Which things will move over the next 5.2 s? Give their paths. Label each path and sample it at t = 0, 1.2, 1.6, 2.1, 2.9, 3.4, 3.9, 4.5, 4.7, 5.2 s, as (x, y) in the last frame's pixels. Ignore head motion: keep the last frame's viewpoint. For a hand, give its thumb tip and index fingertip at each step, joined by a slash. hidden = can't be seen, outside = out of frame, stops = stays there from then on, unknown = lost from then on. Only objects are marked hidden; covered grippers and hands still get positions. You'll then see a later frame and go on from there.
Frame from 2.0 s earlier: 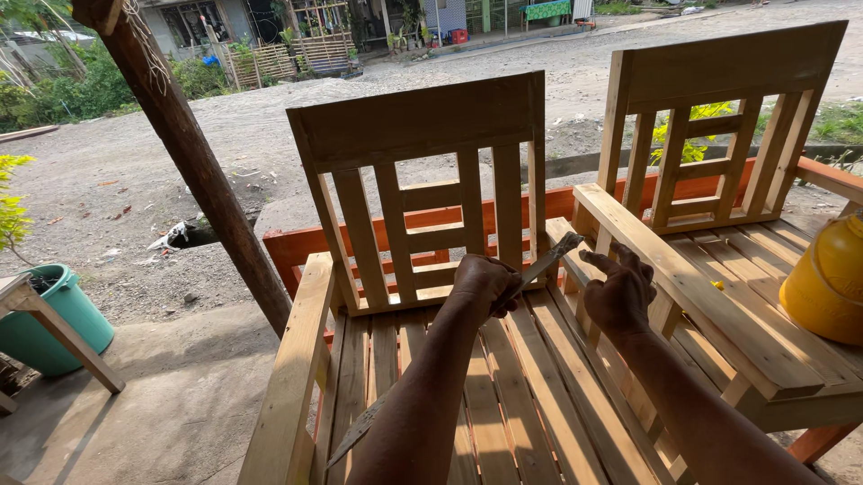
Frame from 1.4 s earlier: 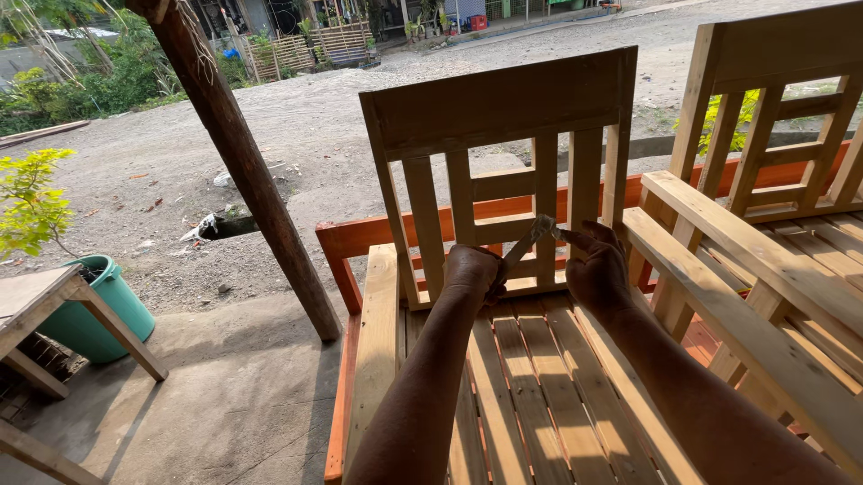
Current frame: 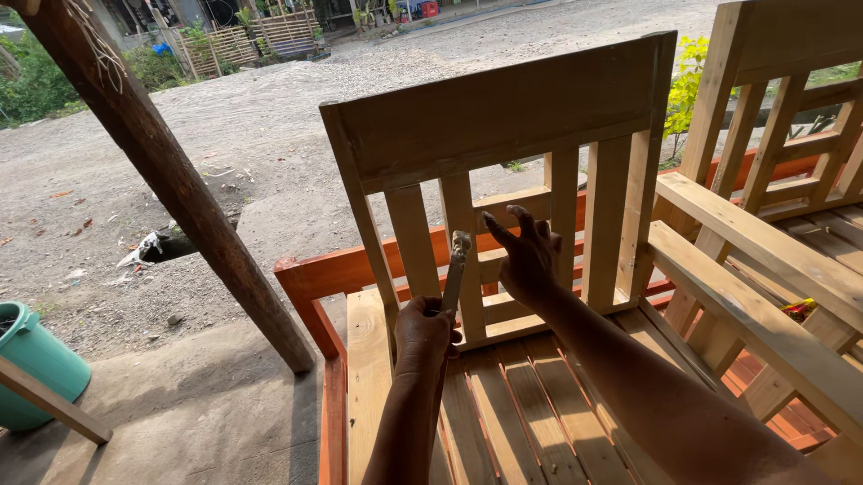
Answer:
long wooden stick with putty on its tip: (448, 313) (438, 305) (437, 314) (436, 307) (439, 314) (429, 361) (433, 362) (462, 358) (463, 358) (444, 363)
left hand: (452, 309)/(450, 305) (441, 303)/(440, 301) (440, 304)/(438, 302) (439, 301)/(436, 297) (442, 308)/(439, 303) (431, 316)/(429, 310) (434, 312)/(434, 305) (467, 310)/(465, 306) (468, 310)/(465, 308) (447, 312)/(445, 308)
right hand: (519, 261)/(488, 217) (504, 247)/(480, 220) (511, 255)/(487, 223) (504, 277)/(477, 261) (511, 315)/(489, 300) (499, 337)/(477, 321) (511, 329)/(486, 316) (544, 326)/(522, 315) (552, 332)/(532, 320) (539, 333)/(516, 322)

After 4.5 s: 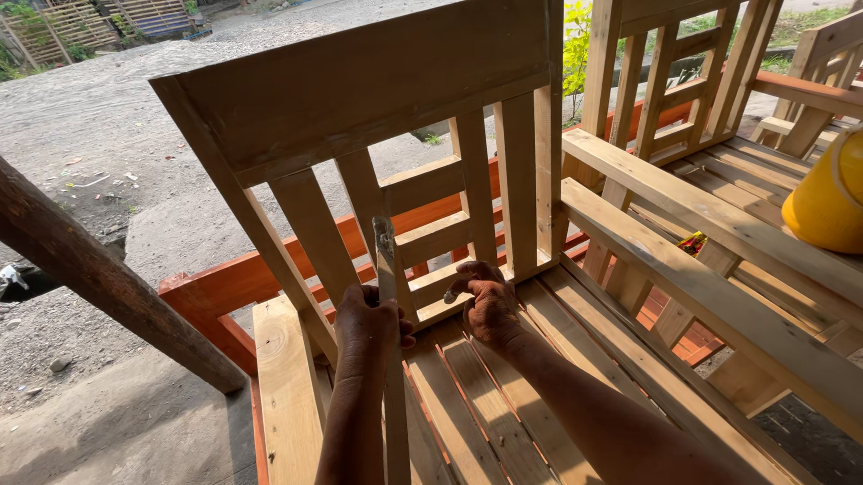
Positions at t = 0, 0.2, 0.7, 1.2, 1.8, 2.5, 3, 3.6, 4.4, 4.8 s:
long wooden stick with putty on its tip: (392, 353) (393, 353) (372, 363) (386, 371) (361, 382) (344, 405) (351, 408) (342, 407) (355, 423) (350, 422)
left hand: (390, 301)/(387, 297) (391, 301)/(388, 299) (367, 307)/(366, 304) (378, 309)/(378, 303) (345, 327)/(348, 319) (332, 349)/(333, 344) (336, 355)/(338, 347) (326, 354)/(330, 349) (338, 367)/(339, 357) (330, 366)/(333, 355)
right hand: (474, 301)/(451, 294) (482, 306)/(461, 297) (470, 309)/(445, 303) (483, 298)/(461, 282) (451, 331)/(424, 317) (401, 360)/(369, 337) (377, 345)/(397, 337) (380, 366)/(378, 332) (364, 352)/(362, 358) (357, 348)/(358, 352)

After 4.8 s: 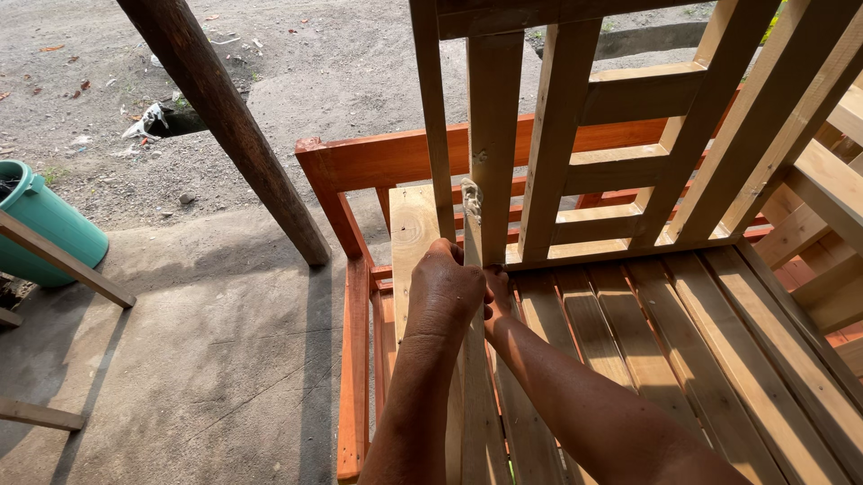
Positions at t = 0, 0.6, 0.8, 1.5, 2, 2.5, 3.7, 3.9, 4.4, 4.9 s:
long wooden stick with putty on its tip: (473, 337) (476, 337) (476, 339) (471, 337) (472, 338) (472, 341) (465, 351) stops
left hand: (466, 274)/(469, 264) (469, 273)/(472, 265) (470, 274)/(469, 264) (465, 272)/(468, 264) (467, 276)/(468, 266) (468, 274)/(468, 266) (453, 294)/(447, 287) (459, 301)/(453, 293) (456, 302)/(458, 297) (453, 303)/(462, 295)
right hand: (469, 264)/(466, 268) (458, 301)/(474, 286) (460, 295)/(477, 287) (472, 281)/(504, 263) (467, 291)/(477, 280) (463, 300)/(475, 284) (457, 281)/(463, 276) (450, 281)/(467, 292) (487, 258)/(472, 230) (465, 259)/(451, 232)

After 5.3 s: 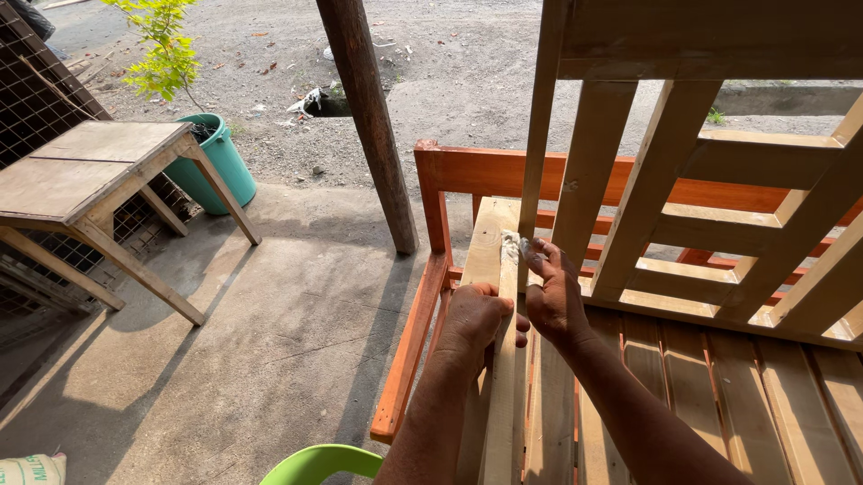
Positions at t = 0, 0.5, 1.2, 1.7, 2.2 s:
right hand: (541, 287)/(524, 247) (543, 301)/(540, 269) (533, 265)/(512, 284) (532, 282)/(531, 300) (550, 279)/(543, 245)

